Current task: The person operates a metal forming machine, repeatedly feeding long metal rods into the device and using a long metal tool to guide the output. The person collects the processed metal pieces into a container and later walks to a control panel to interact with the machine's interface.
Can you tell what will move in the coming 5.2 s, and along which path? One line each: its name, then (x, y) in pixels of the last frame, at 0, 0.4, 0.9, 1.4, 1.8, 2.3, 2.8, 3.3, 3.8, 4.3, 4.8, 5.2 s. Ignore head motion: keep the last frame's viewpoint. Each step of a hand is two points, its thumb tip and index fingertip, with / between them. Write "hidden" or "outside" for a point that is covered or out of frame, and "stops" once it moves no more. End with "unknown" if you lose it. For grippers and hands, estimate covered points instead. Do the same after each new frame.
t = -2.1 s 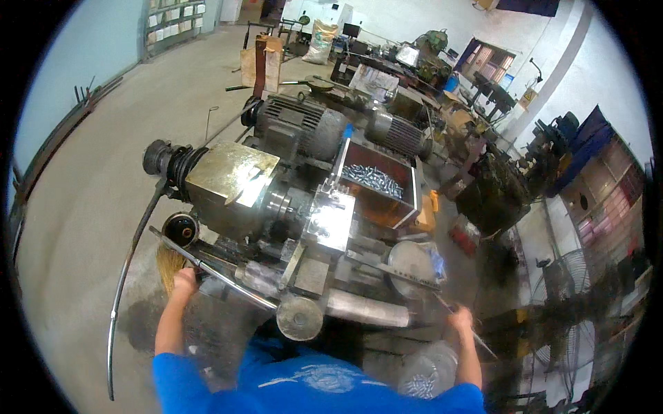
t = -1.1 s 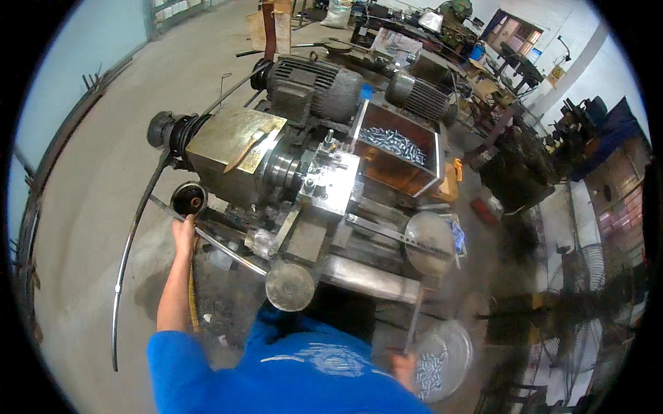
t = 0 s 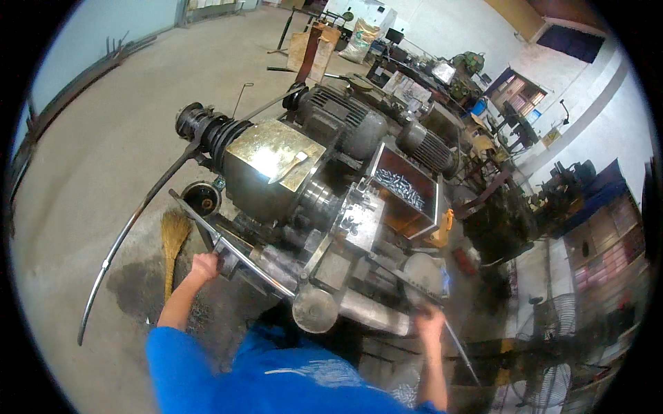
long curved steel lever: (122, 236) (122, 236) (156, 275) (162, 261) (157, 267) (155, 269) (153, 261) (147, 249) (163, 234) (155, 267) (164, 249) (170, 239)
left hand: (220, 266)/(215, 260) (180, 243)/(175, 232) (167, 300)/(151, 301) (164, 279)/(160, 275) (159, 281)/(153, 278) (159, 280)/(154, 273) (151, 288)/(146, 285) (142, 283)/(138, 279) (151, 277)/(147, 275) (152, 411)/(151, 402) outside (88, 403)/(90, 400)
right hand: (420, 317)/(422, 305) (343, 226)/(338, 213) (329, 215)/(335, 207) (414, 219)/(415, 207) (362, 220)/(356, 203) (388, 272)/(375, 255) (383, 252)/(367, 237) (362, 272)/(342, 256) (141, 318)/(119, 297) (137, 304)/(139, 298) (150, 309)/(157, 297) (196, 330)/(208, 333)

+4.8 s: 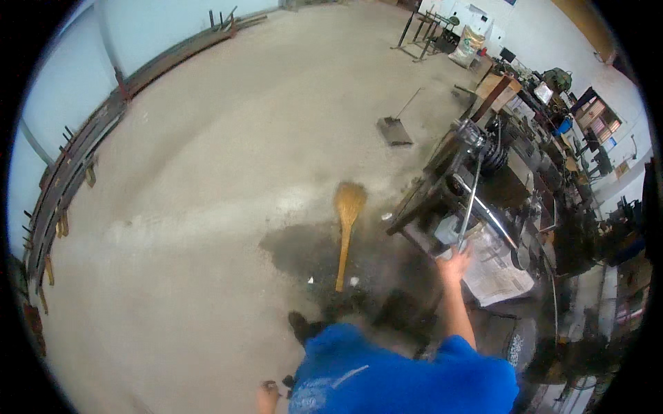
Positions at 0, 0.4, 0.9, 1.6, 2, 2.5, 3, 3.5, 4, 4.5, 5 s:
left hand: (275, 391)/(274, 387) (240, 370)/(240, 366) (146, 256)/(147, 255) (166, 155)/(167, 158) (196, 79)/(198, 80) (212, 69)/(212, 70) (252, 32)/(253, 33) (261, 27)/(259, 27) (303, 7)/(304, 8) (308, 10)/(308, 10) (345, 3)/(346, 4)
right hand: (444, 256)/(452, 247) (447, 276)/(454, 277) (349, 304)/(354, 304) (264, 111)/(265, 114) (260, 127)/(261, 128) (275, 52)/(276, 55) (287, 48)/(286, 50) outside outside outside (362, 18)/(362, 17)

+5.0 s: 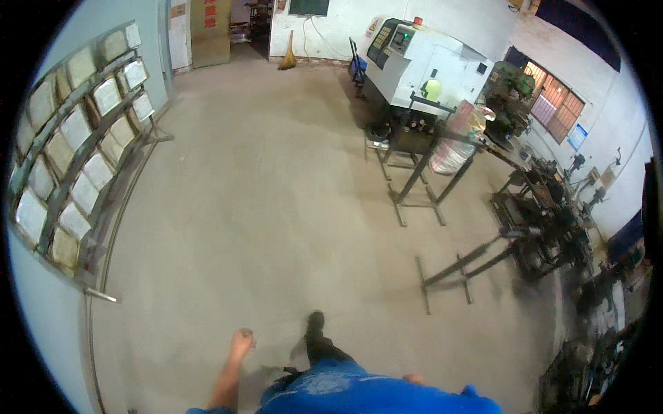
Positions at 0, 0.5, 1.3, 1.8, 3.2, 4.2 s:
left hand: (250, 337)/(252, 332) (250, 269)/(250, 272) (273, 139)/(273, 140) (286, 121)/(286, 123) (331, 91)/(331, 92) (327, 86)/(327, 88)
right hand: (397, 380)/(401, 386) (345, 205)/(347, 208) (347, 149)/(347, 151) (344, 82)/(344, 83) (383, 49)/(385, 48) (385, 55)/(386, 51)

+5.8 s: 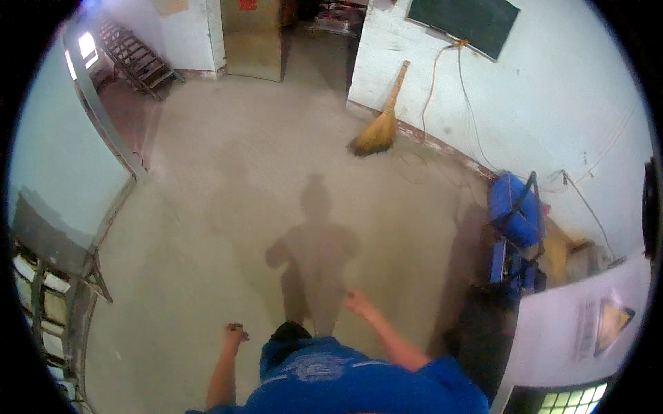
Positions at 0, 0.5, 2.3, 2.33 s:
left hand: (243, 330)/(245, 327) (234, 231)/(236, 233) (292, 63)/(290, 66) (293, 61)/(292, 65)
right hand: (348, 307)/(347, 296) (349, 244)/(349, 243) (341, 50)/(342, 51) (344, 49)/(345, 50)

